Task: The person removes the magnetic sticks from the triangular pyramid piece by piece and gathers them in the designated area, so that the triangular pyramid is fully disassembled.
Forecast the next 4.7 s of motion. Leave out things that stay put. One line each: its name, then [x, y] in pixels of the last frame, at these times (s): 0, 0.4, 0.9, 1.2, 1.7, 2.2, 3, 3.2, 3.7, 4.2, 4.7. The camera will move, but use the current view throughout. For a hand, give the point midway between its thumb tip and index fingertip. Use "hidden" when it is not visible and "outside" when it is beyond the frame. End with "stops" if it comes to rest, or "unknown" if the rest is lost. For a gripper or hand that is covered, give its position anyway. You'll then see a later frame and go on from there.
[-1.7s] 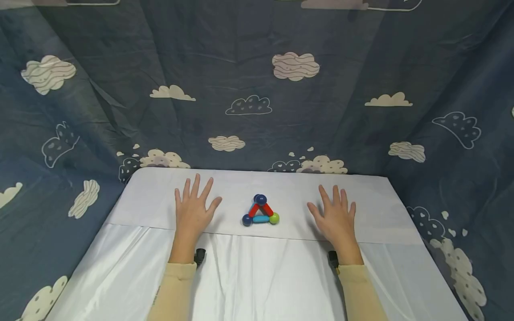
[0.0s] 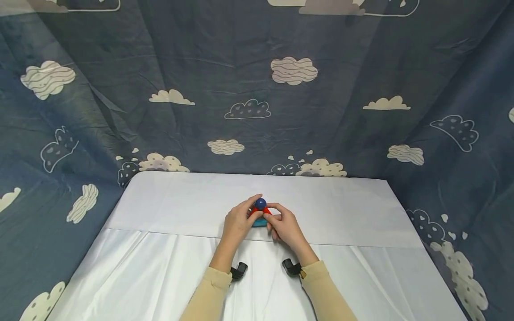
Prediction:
magnetic stick and ball pyramid structure: [261, 216] [261, 217] [260, 217] [260, 217] [259, 216] [259, 217] [260, 219] [262, 219] [268, 221] [272, 223] [274, 226]
dark blue magnetic ball: [261, 203] [261, 205] [260, 205] [256, 202] [241, 199] [232, 204] [229, 211] [231, 212] [238, 214] [244, 216] [245, 220]
red magnetic stick: [255, 210] [254, 210] [255, 210] [251, 213] [246, 216] [239, 216] [238, 220] [240, 221] [248, 223] [255, 226] [257, 227]
yellow-green magnetic stick: hidden hidden hidden hidden [250, 202] [244, 205] [242, 209] [244, 209] [251, 211] [257, 213] [260, 214]
dark blue magnetic ball: hidden hidden hidden hidden [258, 203] [255, 204] [254, 206] [256, 206] [263, 208] [269, 210] [271, 210]
left hand: [270, 203] [270, 204] [270, 204] [265, 201] [252, 199] [242, 200] [238, 209] [240, 209] [247, 212] [256, 215] [261, 221]
right hand: [271, 209] [270, 210] [271, 210] [271, 210] [277, 210] [289, 214] [298, 229] [299, 230] [298, 212] [282, 209] [271, 210]

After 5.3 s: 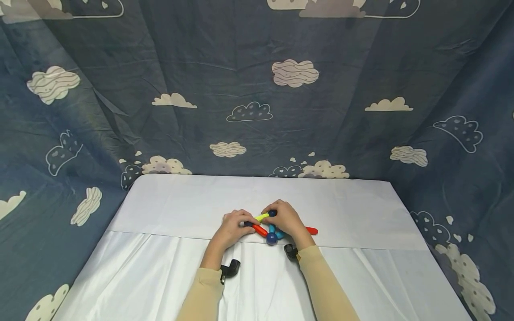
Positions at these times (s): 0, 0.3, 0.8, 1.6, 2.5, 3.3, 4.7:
magnetic stick and ball pyramid structure: [277, 230] [277, 230] [278, 230] [278, 227] [278, 216] [280, 212] [283, 213]
dark blue magnetic ball: [247, 224] [247, 225] [246, 225] [246, 224] [250, 222] [251, 223] [237, 209]
dark blue magnetic ball: [272, 213] [272, 213] [272, 213] [274, 209] [270, 203] stops
left hand: [265, 225] [265, 226] [264, 226] [265, 225] [267, 221] [263, 221] [248, 207]

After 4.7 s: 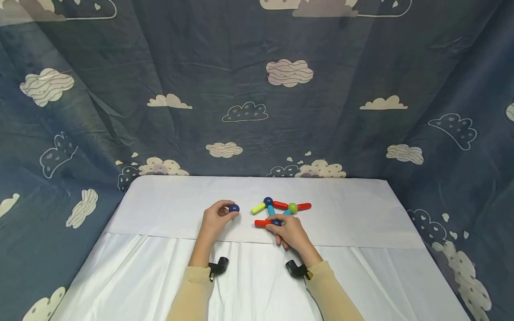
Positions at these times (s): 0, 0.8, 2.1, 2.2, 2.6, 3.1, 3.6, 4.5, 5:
dark blue magnetic ball: [234, 209] [192, 194] [192, 201] stops
left hand: [244, 207] [201, 192] [199, 200] [199, 200] [197, 197] [222, 196] [267, 220] stops

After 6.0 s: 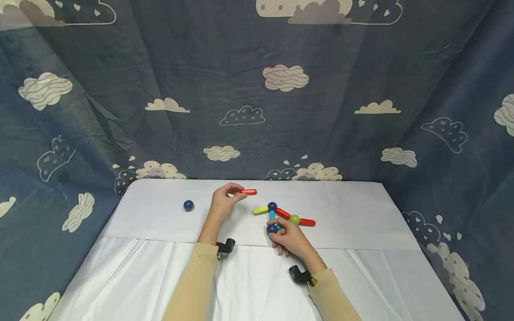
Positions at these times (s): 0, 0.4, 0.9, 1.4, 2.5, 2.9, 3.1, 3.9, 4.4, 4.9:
magnetic stick and ball pyramid structure: [280, 218] [281, 218] [281, 218] [280, 218] [278, 220] [278, 226] [277, 228] [275, 234] [274, 241] [274, 245]
yellow-green magnetic stick: [260, 210] [261, 211] [261, 210] [260, 210] [258, 213] [257, 219] stops
dark blue magnetic ball: [272, 206] [272, 206] [272, 207] [272, 207] [270, 209] [268, 215] [267, 217] [267, 217] [268, 221] [268, 225]
left hand: [253, 191] [251, 183] [250, 190] [250, 189] [257, 212] [259, 219] stops
right hand: [275, 228] [275, 228] [275, 228] [275, 228] [273, 231] [272, 240] [272, 243] [274, 214] [275, 220] [274, 224]

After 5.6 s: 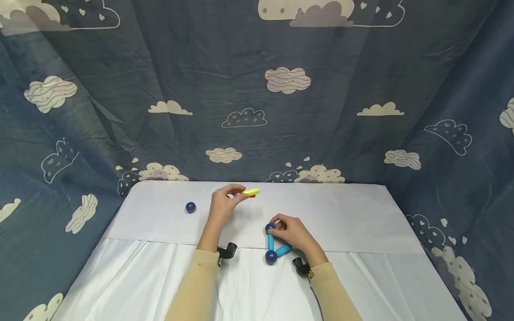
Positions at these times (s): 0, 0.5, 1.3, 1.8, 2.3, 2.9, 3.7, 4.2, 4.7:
magnetic stick and ball pyramid structure: [276, 248] [276, 248] [276, 248] [277, 248] [276, 248] [278, 246] [278, 245] [280, 240] [277, 221]
dark blue magnetic ball: [270, 228] [270, 228] [270, 229] [270, 229] [270, 228] [267, 230] [263, 230] [261, 229] [254, 225]
left hand: [254, 191] [253, 187] [251, 196] [251, 198] [256, 209] [276, 228] [272, 229] [271, 228] [265, 224]
right hand: [276, 226] [277, 227] [276, 227] [276, 227] [278, 227] [282, 232] [278, 230] [284, 220] [283, 219]

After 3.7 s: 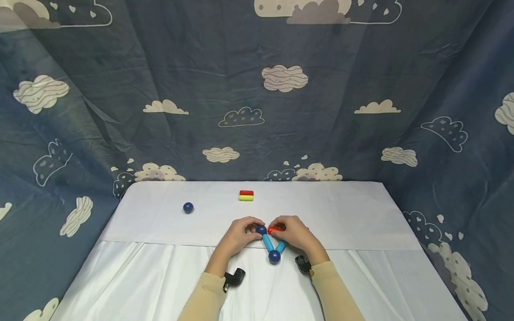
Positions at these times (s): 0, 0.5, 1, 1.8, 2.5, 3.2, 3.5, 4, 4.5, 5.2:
magnetic stick and ball pyramid structure: [276, 244] [279, 239] [276, 220] [276, 217] [279, 217] stops
dark blue magnetic ball: [261, 229] [259, 228] [252, 224] [252, 225] [251, 223] [251, 223] [251, 222] [241, 210] [212, 200] [173, 203]
left hand: [271, 228] [269, 227] [263, 223] [263, 224] [261, 222] [261, 222] [261, 221] [250, 209] [221, 199] [181, 202]
right hand: [277, 229] [282, 218] [281, 218] [277, 231] stops

